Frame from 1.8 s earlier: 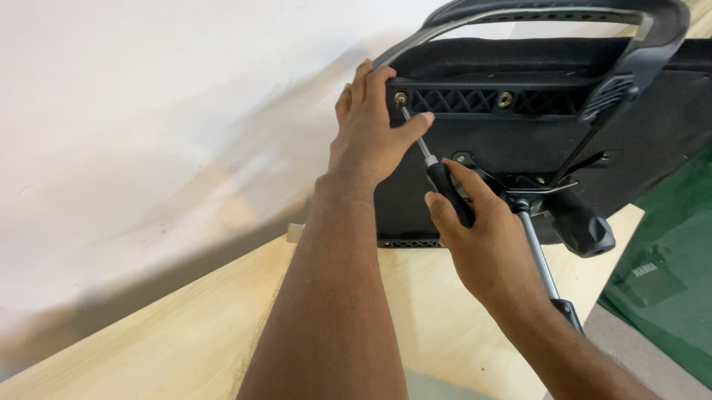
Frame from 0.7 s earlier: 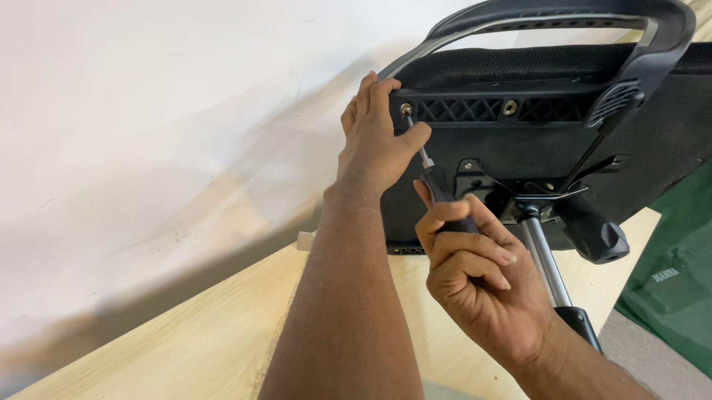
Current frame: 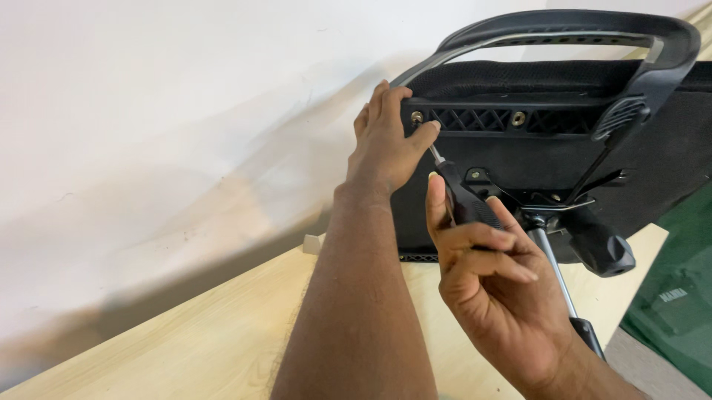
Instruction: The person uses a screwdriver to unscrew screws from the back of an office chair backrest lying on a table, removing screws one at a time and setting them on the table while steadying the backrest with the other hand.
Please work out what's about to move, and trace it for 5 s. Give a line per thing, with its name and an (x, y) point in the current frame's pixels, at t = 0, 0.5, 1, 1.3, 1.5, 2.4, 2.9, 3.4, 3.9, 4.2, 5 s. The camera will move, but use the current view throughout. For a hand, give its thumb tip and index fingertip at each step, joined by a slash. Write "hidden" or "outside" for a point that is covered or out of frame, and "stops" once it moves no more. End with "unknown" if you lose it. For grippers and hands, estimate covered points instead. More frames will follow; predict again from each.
black-handled screwdriver: (451, 180) (451, 186) (453, 210) (448, 189) (448, 217) (450, 257) (440, 190) (443, 207) (459, 243) (436, 199) (444, 195)
left hand: (432, 130)/(405, 94) (438, 134)/(406, 93) (428, 127)/(432, 160) (425, 124)/(437, 152) (429, 132)/(427, 160) (440, 141)/(425, 150) (429, 132)/(441, 146) (431, 141)/(425, 141) (437, 133)/(435, 144) (426, 131)/(440, 144) (420, 121)/(449, 139)
right hand: (483, 201)/(438, 211) (448, 209)/(460, 185) (478, 194)/(439, 231) (464, 190)/(426, 201) (450, 208)/(443, 234) (429, 211)/(426, 226) (461, 202)/(434, 219) (474, 194)/(426, 236) (456, 198)/(455, 221) (487, 224)/(424, 241) (466, 211)/(430, 216)

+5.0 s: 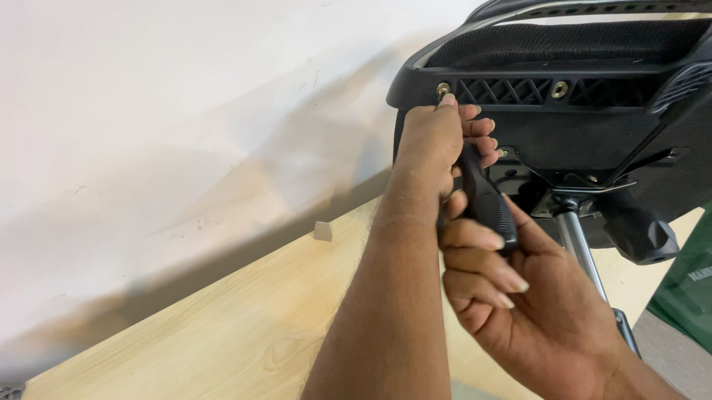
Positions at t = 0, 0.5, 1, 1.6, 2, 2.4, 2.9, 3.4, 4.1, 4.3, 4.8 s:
black-handled screwdriver: (474, 176) (470, 184) (501, 201) (465, 171) (467, 175) (487, 188) (470, 171) (469, 173) (465, 170) (460, 176) (465, 170)
left hand: (448, 94)/(479, 113) (454, 109)/(469, 123) (477, 115)/(470, 124) (455, 109)/(473, 121) (453, 103)/(475, 109) (468, 111)/(462, 123) (447, 94)/(453, 112) (448, 95)/(463, 112) (445, 95)/(452, 102) (449, 91)/(450, 107) (442, 90)/(460, 112)
right hand: (500, 194)/(462, 200) (513, 191)/(457, 220) (513, 191)/(516, 213) (497, 180)/(485, 212) (525, 187)/(465, 216) (477, 209)/(493, 214) (490, 170)/(455, 190) (510, 185)/(463, 179) (477, 167)/(445, 172) (465, 146)/(416, 164) (479, 162)/(454, 164)

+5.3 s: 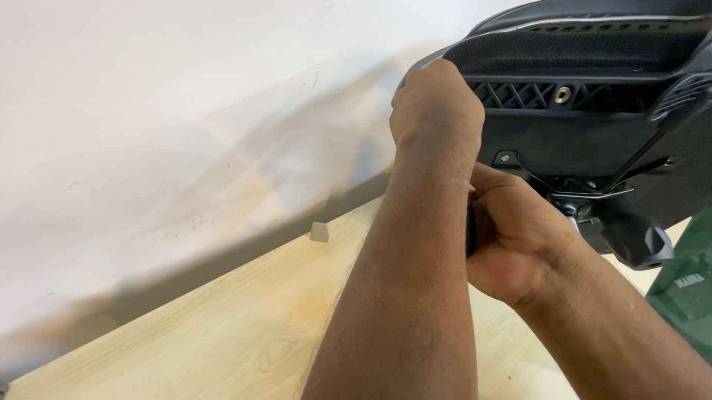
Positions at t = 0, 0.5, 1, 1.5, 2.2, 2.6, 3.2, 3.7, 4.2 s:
black-handled screwdriver: (471, 222) (462, 190) (460, 168) (478, 227) (467, 218) (473, 179) (477, 217) (459, 174) (461, 186)
left hand: (459, 106)/(450, 102) (447, 100)/(448, 112) (452, 95)/(453, 115) (460, 113)/(452, 111) (451, 104)/(446, 106) (456, 109)/(457, 116) (459, 102)/(449, 100) (445, 91)/(453, 113) (455, 105)/(449, 111)
right hand: (458, 164)/(434, 179) (455, 159)/(432, 177) (486, 168)/(442, 177) (452, 173)/(430, 191) (445, 175)/(423, 188) (496, 176)/(459, 174) (455, 158)/(439, 165) (465, 155)/(438, 166) (493, 159)/(439, 193)

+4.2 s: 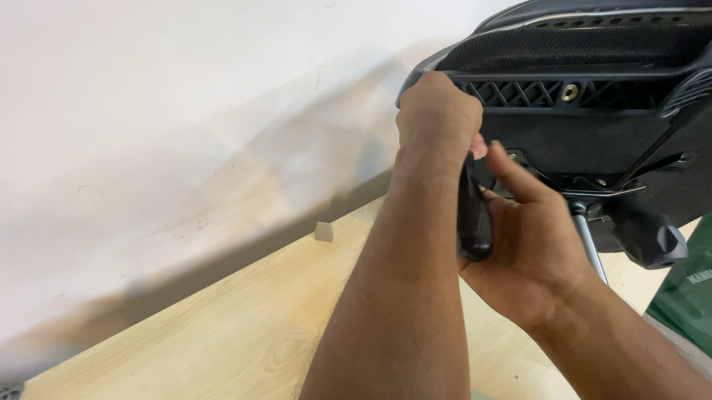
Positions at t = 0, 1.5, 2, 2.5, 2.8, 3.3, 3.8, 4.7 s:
black-handled screwdriver: (469, 189) (468, 181) (476, 208) (472, 173) (472, 219) (471, 180) (472, 174) (475, 179)
right hand: (502, 163)/(447, 196) (476, 129)/(431, 155) (470, 178)/(460, 192) (488, 165)/(457, 175) (464, 173)/(441, 199) (476, 148)/(448, 167) (504, 178)/(471, 178) (487, 165)/(461, 180)

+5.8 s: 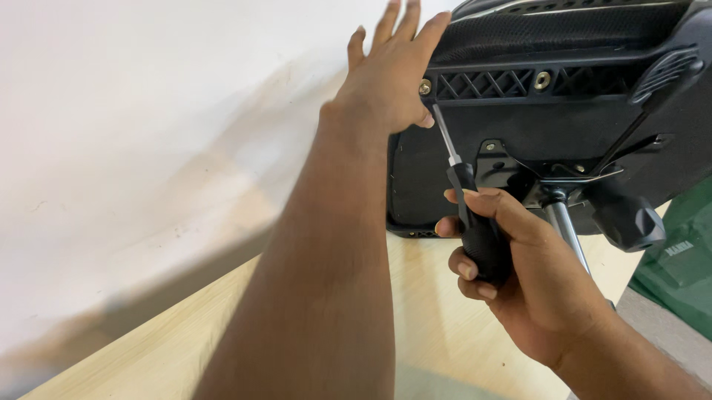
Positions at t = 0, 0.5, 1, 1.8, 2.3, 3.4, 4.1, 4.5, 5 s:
black-handled screwdriver: (463, 183) (464, 175) (459, 168) (454, 172) (465, 167) (452, 166) (458, 170) (471, 165) (469, 165)
left hand: (431, 115)/(460, 4) (425, 117)/(440, 22) (427, 117)/(439, 22) (427, 111)/(440, 28) stops
right hand: (475, 190)/(452, 199) (480, 186)/(456, 195) (471, 173)/(456, 190) (486, 176)/(444, 190) (461, 187)/(468, 185) (493, 183)/(448, 179) (498, 182)/(440, 183) (494, 177)/(479, 186) (479, 183)/(460, 198)

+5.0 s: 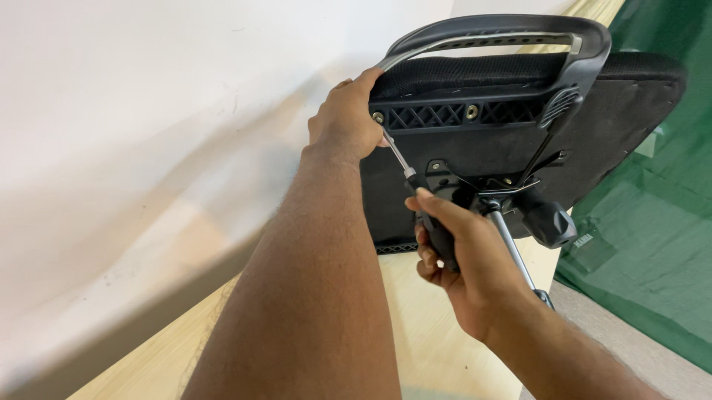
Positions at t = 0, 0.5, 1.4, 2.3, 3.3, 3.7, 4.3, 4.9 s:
black-handled screwdriver: (419, 188) (428, 181) (544, 130) (586, 129) (573, 133) (590, 130) (422, 217) (429, 205)
left hand: (381, 141)/(378, 72) (383, 143)/(378, 72) (385, 145)/(373, 69) (369, 84)/(363, 111) (378, 96)/(356, 123) (387, 144)/(381, 34) (393, 151)/(384, 69) (396, 148)/(384, 70)
right hand: (429, 203)/(415, 216) (440, 207)/(444, 168) (511, 151)/(538, 152) (587, 72)/(579, 93) (588, 89)/(583, 94) (573, 120)/(562, 135) (423, 233)/(410, 228) (440, 225)/(423, 227)

